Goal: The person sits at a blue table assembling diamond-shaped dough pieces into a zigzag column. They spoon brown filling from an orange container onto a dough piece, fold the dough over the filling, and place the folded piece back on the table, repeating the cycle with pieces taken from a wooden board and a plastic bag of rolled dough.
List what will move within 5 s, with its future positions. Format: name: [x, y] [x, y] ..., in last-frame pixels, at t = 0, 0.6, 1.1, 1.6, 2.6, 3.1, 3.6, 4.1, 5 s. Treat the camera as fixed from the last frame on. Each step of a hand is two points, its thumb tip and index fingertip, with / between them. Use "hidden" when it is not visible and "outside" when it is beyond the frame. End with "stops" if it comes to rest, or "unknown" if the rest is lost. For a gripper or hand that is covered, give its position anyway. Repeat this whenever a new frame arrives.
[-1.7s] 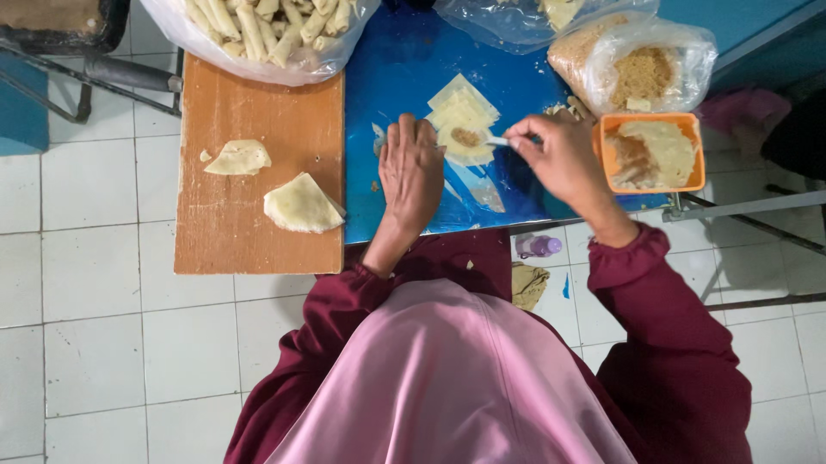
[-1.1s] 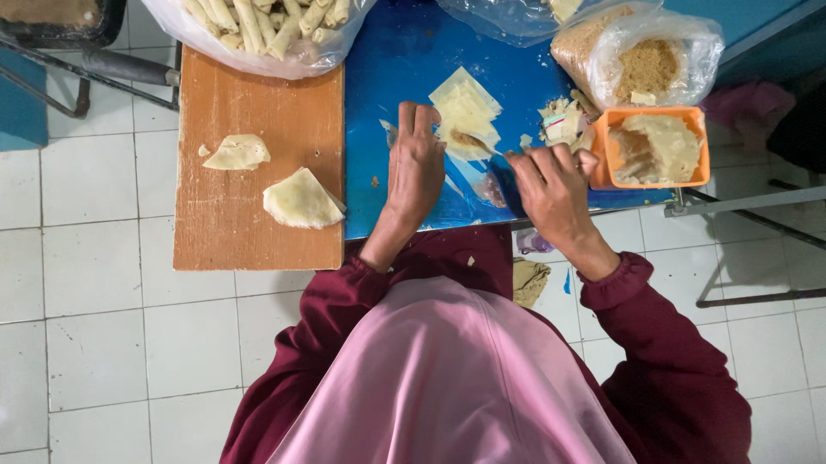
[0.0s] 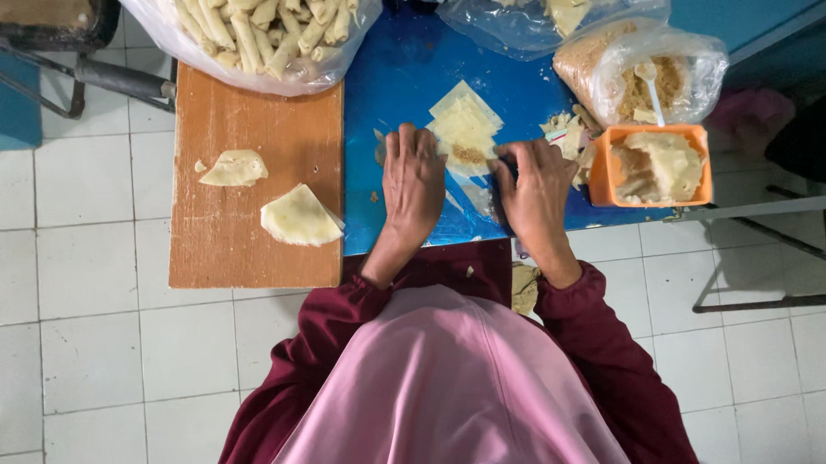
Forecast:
left hand: [441, 159]/[432, 146] [441, 151]/[438, 154] [440, 153]/[436, 140] [439, 141]/[439, 145] [449, 146]/[456, 142] [452, 146]/[453, 146] [449, 138]/[453, 136] [458, 181]/[457, 153] [469, 178]/[466, 154]
right hand: [493, 163]/[503, 150] [491, 158]/[499, 155] [490, 171]/[488, 151] [480, 169]/[484, 163] [481, 146]/[479, 141] [470, 158]/[473, 147] [473, 151]/[474, 140] [495, 128]/[469, 88] outside/[621, 8]

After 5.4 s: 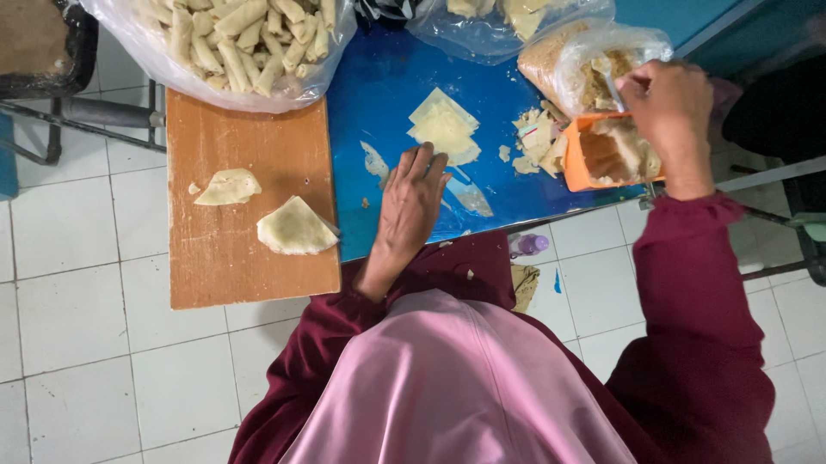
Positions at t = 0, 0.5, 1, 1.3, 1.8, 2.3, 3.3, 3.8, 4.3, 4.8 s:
white plastic spoon: [609, 82] [610, 72] [603, 83] [589, 88] [461, 143] [549, 104] [618, 78] stops
thin dough wrapper: [443, 135] [443, 135] [443, 135] [443, 135] [443, 135] [443, 135] [457, 145] [457, 150] [454, 150] [456, 144]
left hand: [448, 177]/[443, 156] [429, 165]/[414, 143] [428, 163]/[415, 152] [427, 160]/[416, 149] [426, 154]/[416, 146] [428, 150]/[424, 146] [448, 171]/[441, 140] [451, 171]/[444, 141] [448, 171]/[443, 144] [428, 139]/[434, 135]
right hand: [618, 74]/[627, 77] [629, 77]/[624, 79] [627, 92]/[625, 85] [613, 102]/[607, 94] [487, 149]/[489, 144] [585, 124]/[588, 128] [477, 152]/[485, 146] [476, 148]/[477, 144] [462, 148]/[462, 144] [453, 139]/[452, 133]

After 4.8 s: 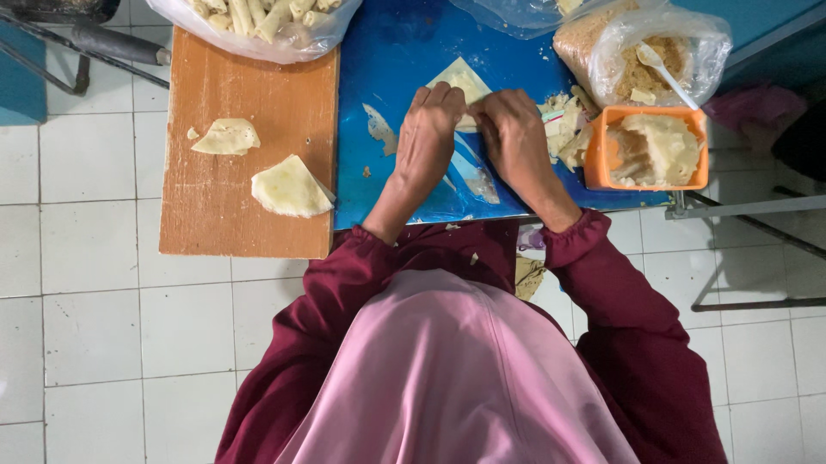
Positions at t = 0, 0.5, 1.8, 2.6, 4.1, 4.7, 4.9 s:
white plastic spoon: [662, 71] [662, 71] [662, 71] hidden [655, 68] [522, 117] [482, 147]
thin dough wrapper: hidden hidden [471, 101] [471, 101] [491, 124] [454, 154] [454, 154]
left hand: [448, 114]/[454, 111] [455, 114]/[454, 113] [442, 162]/[457, 123] [452, 131]/[456, 110] [470, 102]/[462, 101] [435, 157]/[432, 137] [431, 167]/[434, 140]
right hand: [474, 117]/[474, 111] [469, 123]/[474, 115] [503, 92]/[471, 59] outside [680, 82]/[677, 68] [557, 134]/[548, 122] [518, 153]/[513, 145]

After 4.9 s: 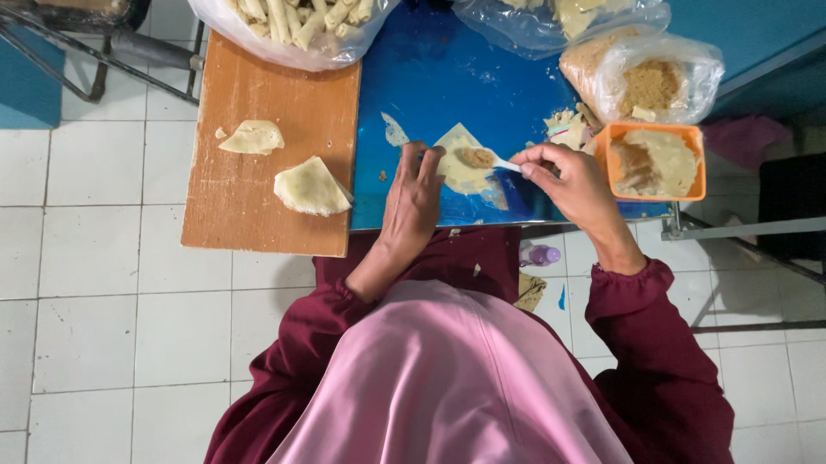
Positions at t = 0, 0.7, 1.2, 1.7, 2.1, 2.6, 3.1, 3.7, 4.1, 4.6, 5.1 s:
white plastic spoon: [489, 160] [486, 173] [491, 173] [665, 98] [650, 97] stops
thin dough wrapper: [463, 162] [463, 162] [463, 162] [463, 162] [463, 162] [467, 171] [464, 180] [466, 173] [464, 173] [463, 177] [457, 173]
left hand: [439, 177]/[444, 151] [424, 190]/[460, 164] [431, 183]/[444, 160] [429, 176]/[433, 172] [439, 170]/[436, 170] [447, 179]/[447, 168] [462, 192]/[458, 171] [455, 171]/[458, 168] [452, 179]/[458, 176] [460, 171]/[459, 168] [452, 180]/[450, 161]
right hand: [523, 166]/[518, 159] [505, 179]/[503, 174] [516, 174]/[512, 170] [691, 118]/[683, 110] [518, 177]/[522, 171] [495, 191]/[501, 188] [482, 198]/[478, 181] [480, 176]/[482, 169] [472, 178]/[476, 171] [470, 174]/[475, 167] [486, 182]/[482, 162]

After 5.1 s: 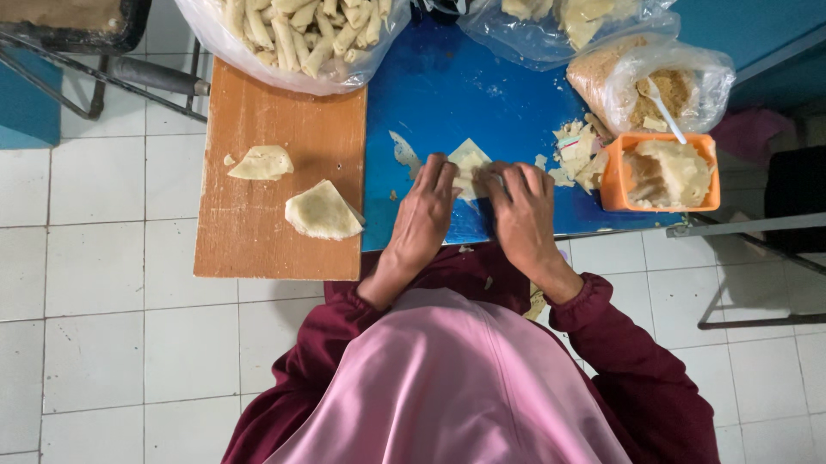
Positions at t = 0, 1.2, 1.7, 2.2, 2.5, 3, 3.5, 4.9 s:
white plastic spoon: [663, 107] [663, 107] [663, 107] [663, 107] [661, 111] [643, 97] [650, 95] [478, 175]
left hand: [459, 191]/[456, 172] [456, 215]/[470, 194] [460, 218]/[473, 194] [456, 214]/[464, 196] [441, 195]/[440, 181] [439, 189]/[429, 175] [438, 185]/[438, 173] [446, 174]/[446, 170]

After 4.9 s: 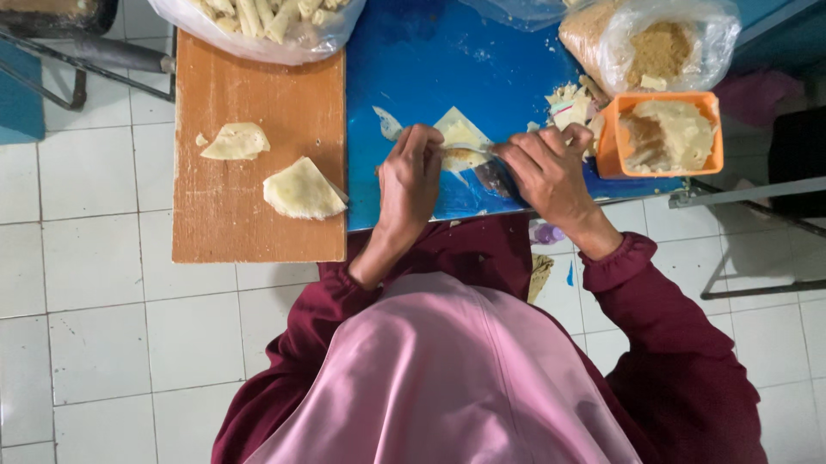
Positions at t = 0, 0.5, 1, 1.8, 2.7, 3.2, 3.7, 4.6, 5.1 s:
white plastic spoon: [469, 148] [675, 66] stops
thin dough wrapper: [460, 143] [460, 143] [462, 141] [459, 148] [457, 150] [459, 152] [455, 149] outside hidden
thin dough wrapper: hidden hidden hidden hidden hidden hidden hidden [473, 138] [493, 131]
left hand: [437, 149]/[436, 145] [450, 169]/[446, 143] [454, 169]/[458, 136] [463, 176]/[453, 143] [446, 154]/[451, 148] [455, 145]/[451, 145] [437, 142]/[442, 130] [436, 137]/[439, 130] [474, 134]/[469, 129]
right hand: [507, 156]/[499, 154] [707, 90]/[703, 90] [492, 162]/[493, 146] [480, 161]/[475, 146] [463, 157]/[467, 149] [463, 149]/[469, 143] [484, 156]/[473, 136] [503, 7]/[501, 5] [678, 66]/[678, 60]

